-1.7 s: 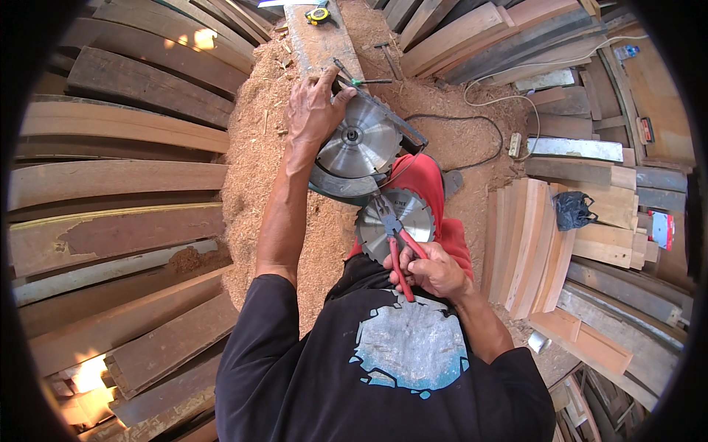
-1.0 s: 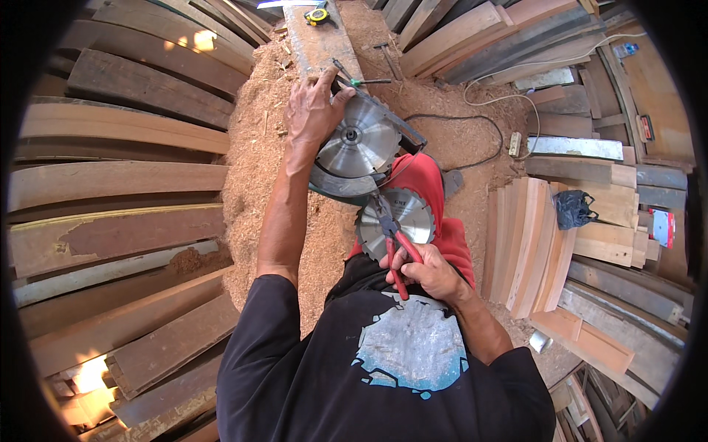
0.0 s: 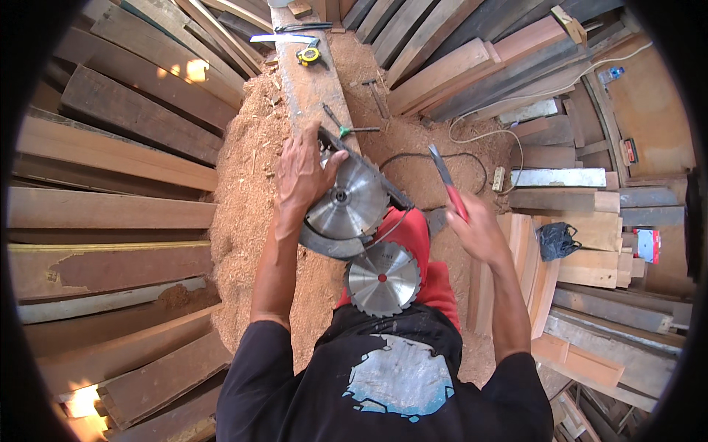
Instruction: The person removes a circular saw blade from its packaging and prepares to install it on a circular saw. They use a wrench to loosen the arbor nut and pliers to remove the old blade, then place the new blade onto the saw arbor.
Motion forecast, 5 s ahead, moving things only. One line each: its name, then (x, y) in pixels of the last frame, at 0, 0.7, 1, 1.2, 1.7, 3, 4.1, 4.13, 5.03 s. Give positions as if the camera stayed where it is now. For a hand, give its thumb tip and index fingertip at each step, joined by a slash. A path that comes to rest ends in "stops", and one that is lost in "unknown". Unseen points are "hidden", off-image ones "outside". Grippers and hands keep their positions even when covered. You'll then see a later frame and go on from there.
red-handled pliers: (449, 185) (341, 148) (358, 146) stops
left hand: (340, 153)/(316, 123) (320, 162)/(321, 146) (318, 159)/(321, 145) (317, 157)/(321, 147) (304, 174)/(300, 154) (333, 199)/(302, 152) (316, 191)/(297, 182) (318, 192)/(297, 182) (336, 205)/(298, 162)
right hand: (449, 219)/(453, 215) (359, 161)/(357, 153) (375, 161)/(368, 171) (371, 165)/(362, 173) (376, 169)/(367, 171) (374, 170)/(365, 167) (376, 169)/(368, 168) stops

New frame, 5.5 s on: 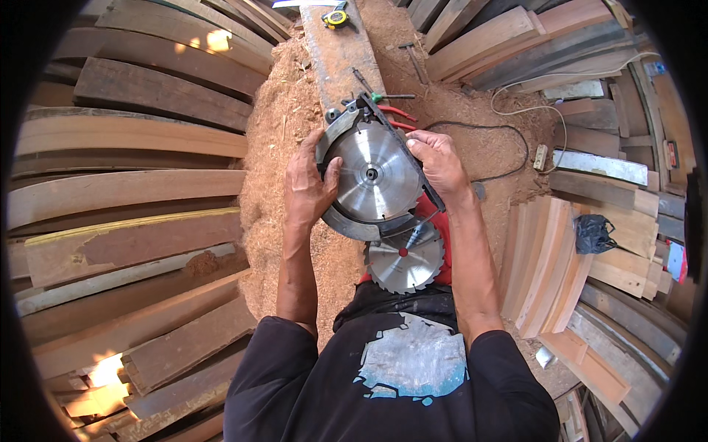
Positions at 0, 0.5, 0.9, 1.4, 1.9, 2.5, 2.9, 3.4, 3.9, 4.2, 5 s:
steel saw blade: (372, 173) (374, 168) (373, 163) (373, 161) (372, 160) (372, 158) (374, 158) (375, 157) (373, 159) (374, 160) (378, 169)
steel saw blade with printed label: (404, 252) (404, 252) (399, 254) (393, 242) (398, 238) (410, 283) stops
right hand: (408, 142)/(396, 148) (443, 143)/(432, 143) (397, 234)/(391, 241) (389, 261)/(393, 243) (419, 237)/(424, 220) (441, 257)/(449, 236) (398, 225)/(390, 232) (401, 228)/(409, 235) (399, 223)/(387, 232) (399, 226)/(392, 241) (421, 103)/(424, 93)

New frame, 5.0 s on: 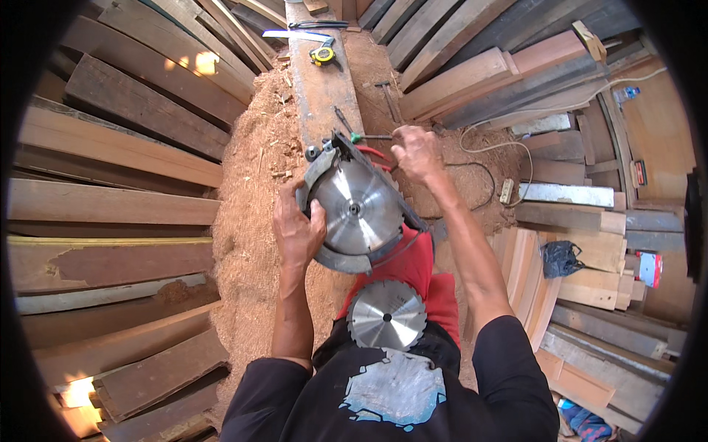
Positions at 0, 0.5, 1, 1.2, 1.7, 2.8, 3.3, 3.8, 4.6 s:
circular saw: (355, 210) (350, 215) (349, 211) (351, 208) (348, 203) (343, 194) (341, 206) (341, 216) (346, 211)
steel saw blade: (354, 209) (349, 215) (348, 209) (350, 204) (347, 195) (341, 184) (340, 200) (340, 216) (345, 208)
red-handled pliers: (372, 156) (351, 154) (419, 146) (460, 217) (388, 314) (386, 289) (465, 235) (371, 176) hidden
left hand: (313, 204)/(302, 181) (308, 209)/(296, 188) (306, 206)/(294, 185) (308, 201)/(295, 181) (307, 194)/(289, 174) (304, 188)/(286, 173) (300, 194)/(290, 176) (301, 208)/(291, 188) (305, 208)/(296, 193)
right hand: (395, 144)/(398, 135) (365, 164)/(364, 159) (424, 175)/(415, 170) (467, 266)/(444, 241) (410, 350)/(386, 334) (391, 330)/(386, 323) (466, 269)/(460, 262) (386, 195)/(380, 185) (380, 182)/(376, 192)

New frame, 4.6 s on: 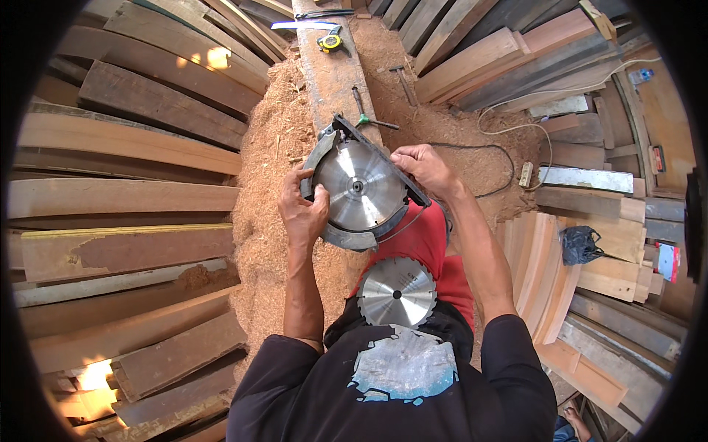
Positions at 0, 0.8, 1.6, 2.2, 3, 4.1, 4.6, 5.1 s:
steel saw blade: (357, 186) (359, 184) (360, 184) (359, 183) (362, 184) (394, 159) (459, 144) (389, 110)
left hand: (318, 185)/(309, 171) (335, 194)/(346, 171) (338, 189)/(306, 152) (322, 164)/(313, 146) (347, 182)/(314, 146) (355, 156)/(372, 125) (337, 165)/(319, 123) (359, 133)/(353, 114)
right hand: (391, 159)/(388, 170) (392, 154)/(390, 167) (398, 161)/(389, 166) (400, 168)/(391, 171) (405, 171)/(395, 169) (439, 153)/(430, 150) (497, 157)/(490, 149) (440, 138)/(433, 125)

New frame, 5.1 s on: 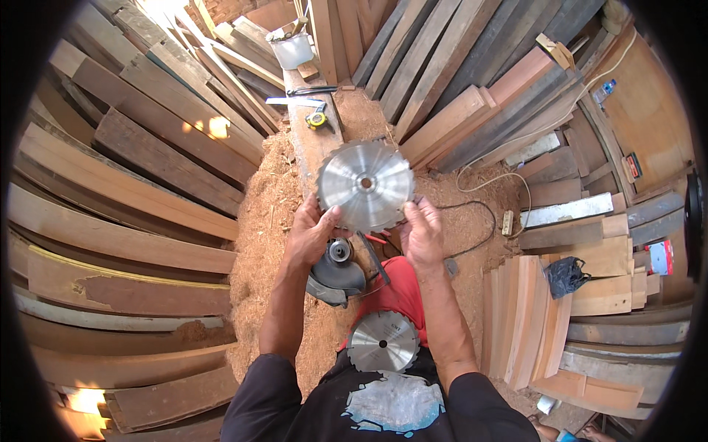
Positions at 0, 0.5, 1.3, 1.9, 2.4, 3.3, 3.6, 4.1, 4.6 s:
steel saw blade: (365, 183) (286, 148) (311, 168) stops
steel saw blade with printed label: (383, 344) (383, 344) (383, 344) (383, 344) (383, 344) (383, 344) (384, 345) (387, 346) (392, 333)
left hand: (339, 205)/(335, 189) (275, 168)/(272, 162) (308, 188)/(306, 194) (262, 213)/(263, 209) (294, 249)/(292, 239) (298, 247)/(274, 230) (305, 264)/(283, 246) (317, 268)/(305, 248) (309, 204)/(301, 188)
right hand: (408, 204)/(402, 193) (443, 244)/(437, 240) (433, 271)/(428, 269) (429, 224)/(430, 224) (364, 191)/(370, 187) (420, 306)/(419, 312) (412, 317)/(412, 319) (415, 328)/(413, 328) (417, 321)/(418, 320)

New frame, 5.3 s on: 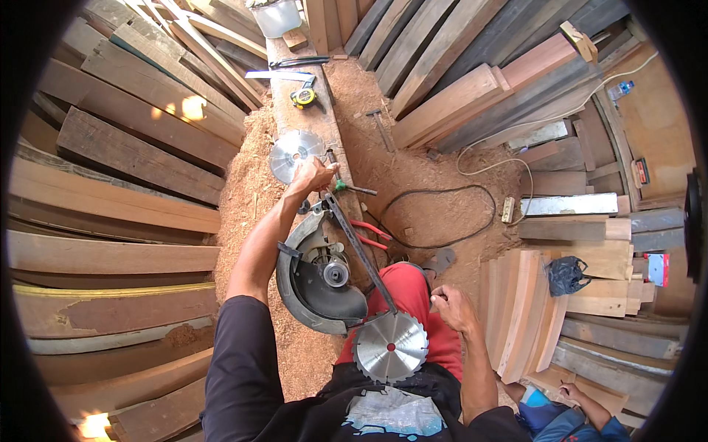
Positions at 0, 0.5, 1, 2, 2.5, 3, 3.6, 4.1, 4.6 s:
green and black T-wrench: (340, 185) (343, 185) (338, 187) (297, 181) (245, 195) (422, 324) (480, 392) (480, 400) (481, 408)
left hand: (338, 166)/(325, 183) (343, 171)/(331, 180) (339, 172)/(328, 177) (301, 168)/(295, 171) (248, 174)/(236, 189) (424, 305)/(401, 305) (481, 376)/(479, 367) (478, 375)/(480, 368) (488, 389)/(479, 381)
right hand: (435, 297)/(437, 295) (437, 301)/(438, 298) (441, 300)/(442, 298) (435, 293)/(437, 289) (433, 288)/(432, 281) (491, 334)/(502, 315) (507, 381)/(522, 357) (510, 385)/(519, 363) (515, 390)/(522, 368)

